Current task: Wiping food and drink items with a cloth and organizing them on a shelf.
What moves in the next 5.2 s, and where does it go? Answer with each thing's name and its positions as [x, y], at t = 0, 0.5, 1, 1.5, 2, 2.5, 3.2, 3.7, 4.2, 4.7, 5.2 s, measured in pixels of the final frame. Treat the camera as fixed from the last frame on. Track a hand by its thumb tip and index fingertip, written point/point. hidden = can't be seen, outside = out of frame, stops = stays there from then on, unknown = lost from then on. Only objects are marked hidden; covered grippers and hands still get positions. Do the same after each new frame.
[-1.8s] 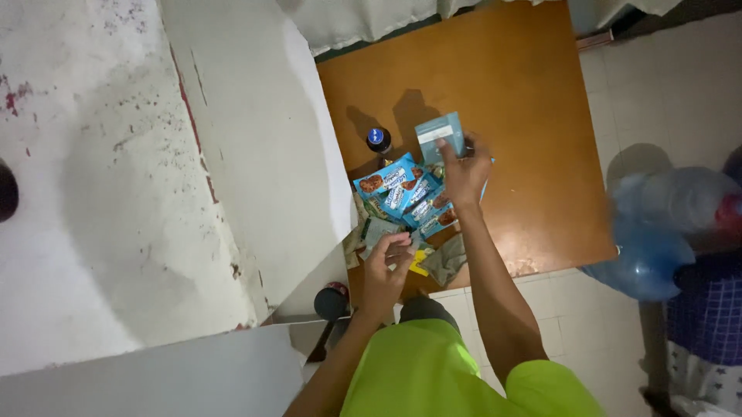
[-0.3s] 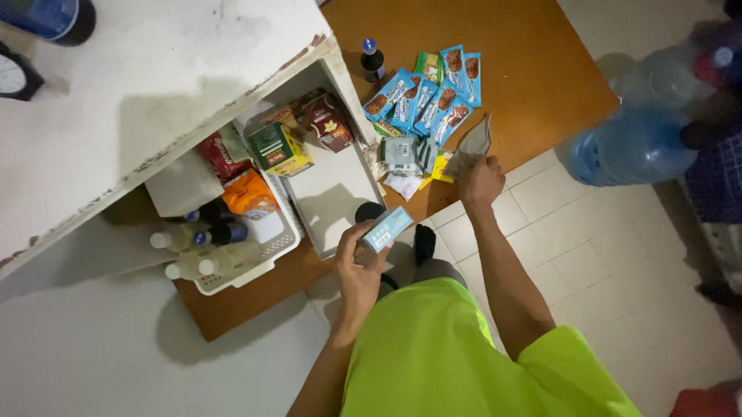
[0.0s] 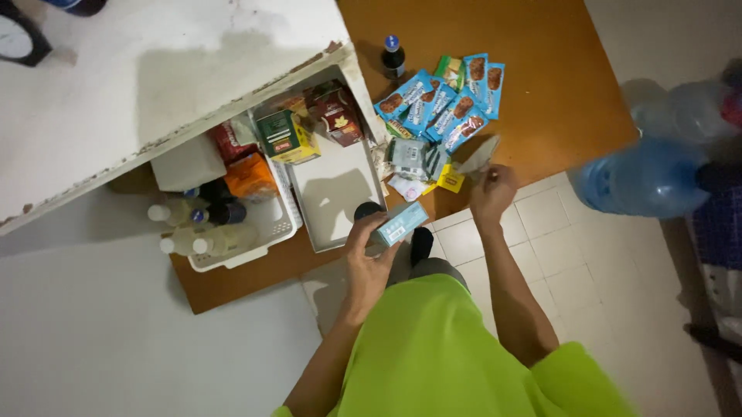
light blue box: [401, 224] [351, 249] [307, 257] [297, 266] [298, 275] [287, 258] [288, 248] [309, 253] [317, 282] [281, 263] [272, 259]
grey cloth: [479, 155] [363, 229] [348, 238] [311, 241] [334, 246] [294, 233] [302, 223] [332, 207] [326, 240] [301, 246] [288, 252]
left hand: [398, 237]/[384, 217] [365, 251]/[350, 234] [313, 275]/[300, 261] [310, 278]/[292, 262] [319, 284]/[303, 258] [308, 269]/[296, 257] [261, 250]/[289, 240] [285, 252]/[302, 239] [317, 287]/[314, 238] [262, 258]/[290, 233] [243, 249]/[291, 239]
right hand: [482, 175]/[486, 173] [375, 243]/[373, 234] [343, 242]/[346, 241] [308, 266]/[308, 256] [331, 250]/[332, 245] [298, 263]/[284, 253] [315, 277]/[283, 269] [333, 256]/[324, 246] [331, 230]/[325, 237] [299, 280]/[281, 259] [308, 289]/[288, 273]

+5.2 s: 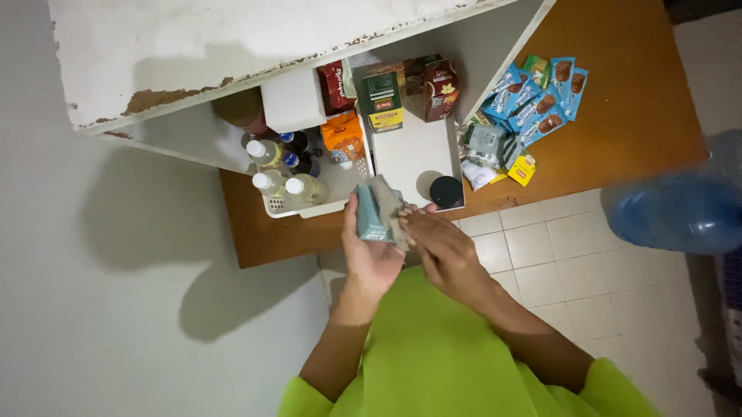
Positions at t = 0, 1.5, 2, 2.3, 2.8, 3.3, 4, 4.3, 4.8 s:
light blue box: [373, 213] [358, 238] [367, 225] [379, 219] [373, 231] [401, 217] [380, 214] [408, 217] [429, 203]
grey cloth: [388, 208] [375, 209] [398, 228] [416, 239] [394, 194] [440, 210] [400, 184] [447, 221] [432, 170]
left hand: [349, 198]/[393, 196] [339, 233]/[364, 235] [342, 223]/[380, 205] [357, 211]/[388, 207] [350, 208]/[390, 197] [382, 215]/[396, 210] [367, 205]/[386, 196] [394, 209]/[398, 188] [417, 191]/[418, 185]
right hand: [417, 243]/[404, 222] [365, 273]/[350, 230] [378, 248]/[375, 218] [391, 250]/[391, 234] [393, 241]/[382, 211] [408, 225]/[416, 185] [386, 251]/[388, 201] [409, 229]/[420, 209] [478, 207]/[467, 176]

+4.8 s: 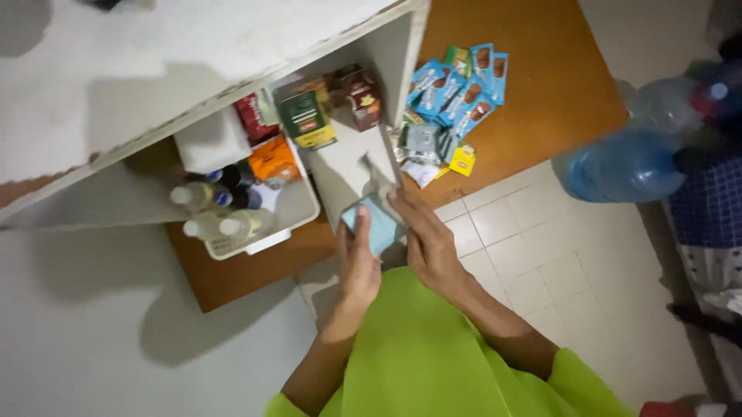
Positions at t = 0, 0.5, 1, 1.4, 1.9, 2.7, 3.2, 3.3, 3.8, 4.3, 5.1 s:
light blue box: [373, 224] [457, 177] [471, 164] [411, 206] [338, 178] [333, 152] [332, 145] [333, 142] [325, 113] stops
grey cloth: [380, 183] [502, 159] [505, 138] [497, 153] stops
shallow white tray: [351, 162] [351, 162] [351, 162] [351, 162] [354, 174] [361, 179] [359, 180] [359, 180] [361, 178] [349, 170] [345, 159]
left hand: [359, 214]/[363, 205] [426, 185]/[418, 178] [448, 198]/[441, 181] [398, 226]/[395, 197] [338, 235]/[338, 229] [347, 248]/[341, 238] [347, 249]/[344, 239] [348, 250]/[342, 241] [347, 249]/[340, 238] [340, 231]/[338, 221] [328, 218]/[335, 215]
right hand: [416, 225]/[397, 198] [523, 167]/[519, 143] [507, 159]/[507, 142] [427, 223]/[425, 188] [359, 193]/[377, 182] [343, 169]/[360, 157] [341, 165]/[358, 159] [342, 164]/[358, 159] [346, 169]/[355, 161] [394, 202]/[397, 192] [374, 214]/[388, 177]

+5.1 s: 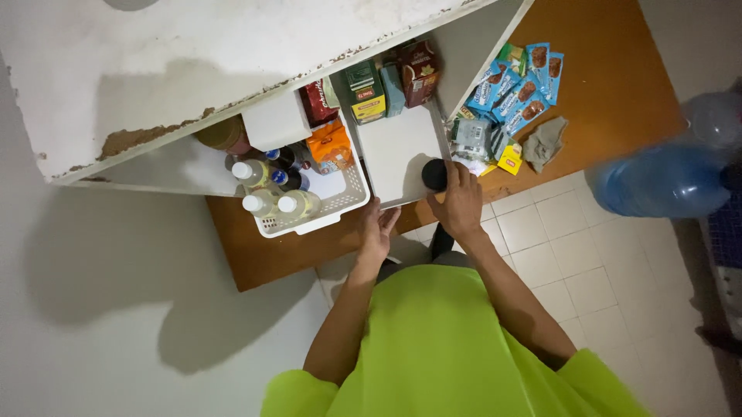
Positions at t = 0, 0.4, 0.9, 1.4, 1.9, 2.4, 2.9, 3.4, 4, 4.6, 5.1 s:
grey cloth: [544, 144] [544, 144] [544, 144] [544, 144] [544, 144] [544, 144] [544, 144] [544, 144] [561, 131] [576, 136] [477, 177]
blue cookie packet: [525, 115] [525, 115] [525, 115] [525, 115] [525, 115] [525, 115] [524, 118] [543, 110] [520, 148] [478, 182] [438, 220]
shallow white tray: [400, 141] [401, 140] [401, 139] [416, 137] stops
left hand: [377, 200]/[382, 198] [377, 201]/[381, 196] [380, 201]/[384, 195] [389, 229]/[395, 222] [460, 214]/[461, 209] [542, 140]/[535, 130] [539, 139]/[530, 113] [577, 96]/[556, 66] [555, 135]/[544, 130] [489, 165]/[494, 158] [442, 207]/[448, 203]
right hand: [430, 196]/[448, 158] [431, 195]/[452, 159] [435, 196]/[456, 160] [455, 196]/[470, 170] [517, 175]/[521, 165] [549, 103]/[564, 81] [537, 94]/[555, 63] [591, 77]/[586, 70] [553, 144]/[561, 132] [600, 141]/[607, 139] [486, 191]/[489, 173]

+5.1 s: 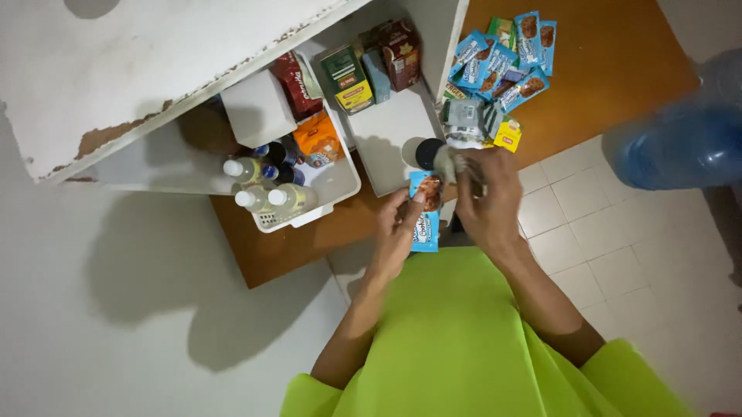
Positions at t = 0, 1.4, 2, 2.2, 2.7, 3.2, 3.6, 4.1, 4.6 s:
grey cloth: [452, 164] [432, 161] [409, 185] [443, 138] [397, 200] [397, 166] [408, 203] [395, 184] [417, 169]
blue cookie packet: [424, 212] [412, 194] [418, 206] [410, 199] [386, 174] [408, 212] [379, 185] [374, 171] [391, 160]
left hand: [421, 197]/[429, 193] [390, 183]/[411, 178] [389, 197]/[397, 180] [395, 189]/[410, 176] [358, 190]/[405, 170] [383, 191]/[401, 180] [350, 179]/[383, 162] [358, 174]/[402, 157] [384, 164]/[417, 151]
right hand: [459, 178]/[459, 159] [453, 165]/[448, 149] [420, 181]/[405, 167] [457, 142]/[449, 122] [409, 215]/[397, 207] [411, 179]/[397, 165] [416, 240]/[394, 225] [414, 232]/[399, 225] [434, 222]/[416, 208]

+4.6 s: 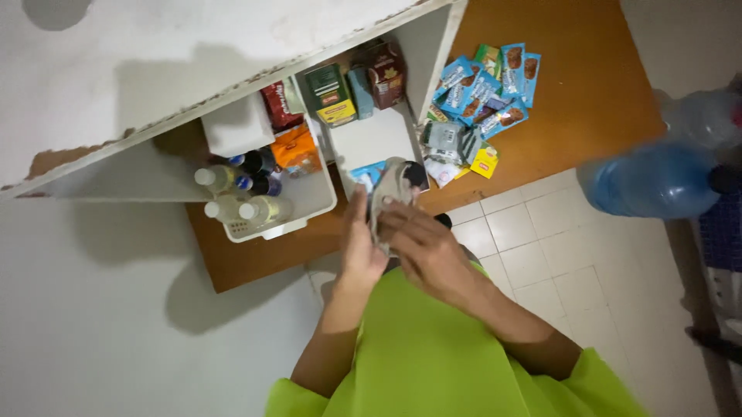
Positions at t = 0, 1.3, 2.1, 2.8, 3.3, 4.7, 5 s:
grey cloth: [391, 195] [531, 157] stops
blue cookie packet: [369, 180] [461, 170] [389, 194] [411, 136] [406, 131] [403, 137] [403, 137]
jar with black lid: [414, 175] [414, 175] [414, 175] [414, 175] [414, 175] [410, 187] [381, 196]
left hand: [358, 187]/[393, 175] [461, 164]/[442, 158] [384, 193]/[371, 180] [391, 153]/[394, 145] [397, 148]/[402, 146] [385, 227]/[370, 204] [376, 230]/[358, 204]
right hand: [403, 250]/[385, 237] [489, 181]/[490, 164] [410, 232]/[395, 215] [418, 159]/[414, 146] [422, 164]/[412, 153] [406, 207]/[421, 172] [384, 214]/[392, 178]

